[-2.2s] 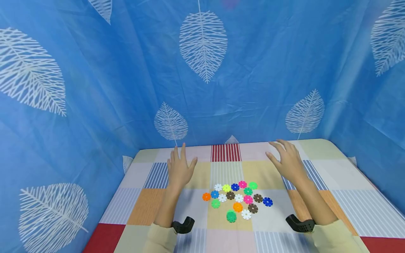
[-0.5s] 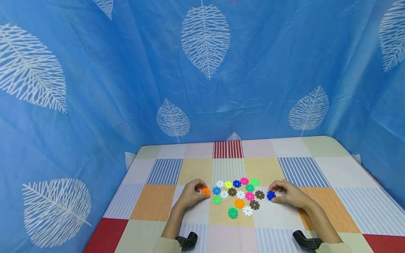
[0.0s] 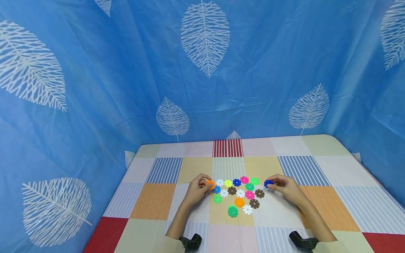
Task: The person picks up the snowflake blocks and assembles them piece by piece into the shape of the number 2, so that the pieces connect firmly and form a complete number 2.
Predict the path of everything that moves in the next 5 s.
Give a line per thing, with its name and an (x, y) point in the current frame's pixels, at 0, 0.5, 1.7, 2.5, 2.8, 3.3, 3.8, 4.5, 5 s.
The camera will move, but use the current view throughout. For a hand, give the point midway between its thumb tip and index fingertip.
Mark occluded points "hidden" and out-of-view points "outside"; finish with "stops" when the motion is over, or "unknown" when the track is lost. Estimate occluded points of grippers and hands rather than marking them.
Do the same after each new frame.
orange snowflake block: (211, 184) (226, 185) (233, 190) stops
dark blue snowflake block: (268, 183) (250, 180) (241, 188) (241, 189) (240, 186) (238, 187) stops
left hand: (213, 183) (226, 182) (234, 187) (236, 188) (235, 187) stops
right hand: (269, 184) (251, 181) (243, 192) (243, 194) (244, 187) (257, 177) (257, 181) (259, 179) (250, 179)

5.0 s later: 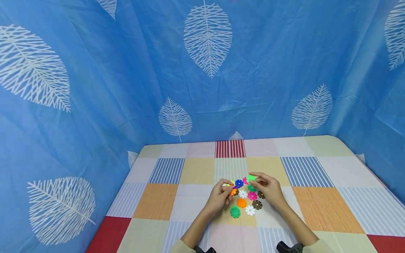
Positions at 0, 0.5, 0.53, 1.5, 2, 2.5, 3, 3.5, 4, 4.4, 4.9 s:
orange snowflake block: (234, 192) (234, 193) (234, 193) (235, 195) (235, 195) (237, 196) (240, 202) stops
light green snowflake block: (251, 179) (246, 185) (246, 185) (245, 188) (244, 187) (243, 183) (241, 186) (239, 184) (238, 184) (238, 184) (240, 187)
right hand: (252, 179) (247, 183) (247, 183) (246, 187) (247, 186) (248, 183) (247, 184) (255, 185) (255, 188) (253, 183) (251, 185)

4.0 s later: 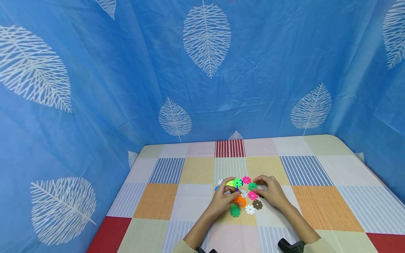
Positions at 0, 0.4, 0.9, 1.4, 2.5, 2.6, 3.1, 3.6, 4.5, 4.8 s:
dark green snowflake block: (252, 186) (250, 183) (248, 182) (247, 183) (247, 186) (248, 185) (240, 183) (238, 182) (242, 185) (243, 185)
pink snowflake block: (252, 195) (252, 195) (252, 195) (252, 195) (252, 195) (252, 195) (252, 195) (253, 195) (248, 183) (249, 184)

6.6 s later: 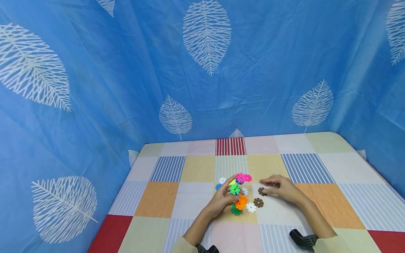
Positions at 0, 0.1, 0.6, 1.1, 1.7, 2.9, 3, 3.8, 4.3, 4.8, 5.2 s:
orange snowflake block: (240, 204) (240, 204) (238, 204) (237, 204) (237, 206) (235, 209) stops
light green snowflake block: (235, 190) (235, 189) (234, 190) (236, 189) (236, 191) (234, 196) stops
brown snowflake block: (263, 191) (263, 191) (262, 180) (253, 177) (252, 181) (247, 182) (247, 182) (241, 181) stops
white snowflake block: (244, 191) (244, 191) (244, 191) (244, 191) (244, 191) (244, 191) (244, 191) (244, 191) (247, 186) (250, 179) (250, 179)
right hand: (263, 187) (264, 190) (263, 182) (255, 178) (254, 183) (248, 184) (248, 184) (245, 192) (248, 187) (253, 176) (253, 177)

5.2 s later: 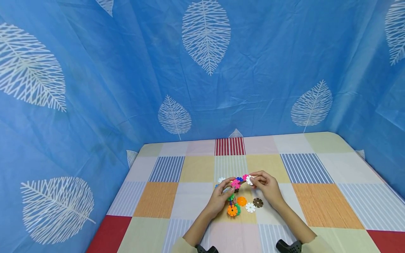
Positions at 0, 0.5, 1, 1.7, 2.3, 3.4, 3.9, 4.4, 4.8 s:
orange snowflake block: (232, 211) (233, 212) (235, 213) (234, 212) (234, 213) (237, 216) (241, 222) (241, 224) (239, 213)
dark blue snowflake block: (232, 204) (233, 205) (234, 206) (231, 206) (231, 206) (233, 209) (236, 216) (236, 217) (232, 209)
light green snowflake block: (231, 198) (232, 200) (233, 201) (227, 199) (227, 200) (230, 202) (230, 210) (230, 210) (226, 204)
dark green snowflake block: hidden hidden hidden (228, 192) (228, 192) (231, 195) (230, 200) (230, 201) (223, 196)
pink snowflake block: (236, 184) (237, 185) (237, 186) (230, 184) (229, 185) (233, 187) (229, 193) (229, 193) (221, 188)
brown snowflake block: (242, 182) (243, 183) (243, 183) (235, 182) (235, 182) (237, 184) (233, 188) (234, 189) (223, 182)
white snowflake block: (249, 180) (249, 181) (249, 182) (240, 177) (240, 179) (242, 180) (239, 185) (239, 185) (227, 177)
brown snowflake block: (258, 202) (258, 202) (258, 202) (258, 202) (257, 190) (251, 181) (246, 184) (246, 184) (234, 175)
left hand: (236, 184) (237, 185) (238, 185) (232, 183) (235, 185) (238, 187) (239, 185) (239, 185) (228, 178)
right hand: (253, 178) (253, 180) (251, 181) (257, 201) (257, 191) (252, 184) (248, 187) (247, 187) (250, 199)

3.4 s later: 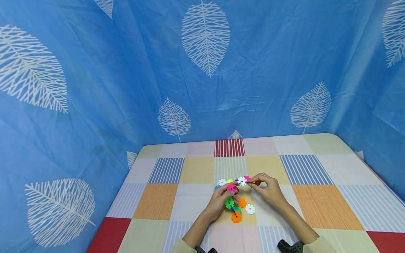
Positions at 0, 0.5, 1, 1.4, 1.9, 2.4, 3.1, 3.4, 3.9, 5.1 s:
orange snowflake block: (237, 217) (240, 223) (241, 225) (238, 214) (240, 213) (241, 212) (243, 210) (243, 210) (244, 213) (244, 219)
dark blue snowflake block: (233, 210) (235, 217) (236, 218) (232, 209) (233, 209) (235, 208) (236, 207) (236, 208) (236, 211) (238, 215)
pink snowflake block: (232, 188) (229, 193) (229, 194) (220, 189) (220, 189) (223, 192) (223, 193) (223, 194) (224, 194) (228, 196)
brown snowflake block: (237, 185) (233, 189) (233, 190) (223, 183) (222, 183) hidden hidden hidden (224, 186) hidden
white snowflake block: (242, 181) (238, 186) (238, 186) (226, 178) (225, 178) (224, 179) (223, 178) (223, 179) (225, 180) (231, 183)
brown snowflake block: (250, 182) (246, 185) (246, 185) (233, 176) (231, 175) (230, 175) (229, 174) (230, 174) (232, 177) (237, 181)
white snowflake block: (251, 209) (251, 209) (251, 209) (251, 209) (250, 207) (252, 198) (250, 193) (250, 191) (246, 182) (244, 179)
left hand: (238, 188) (238, 186) (238, 186) (227, 179) (227, 180) (226, 179) (226, 180) (226, 180) (227, 182) (233, 183)
right hand: (251, 185) (247, 188) (246, 188) (250, 200) (252, 208) (253, 199) (252, 194) (252, 193) (248, 184) (246, 179)

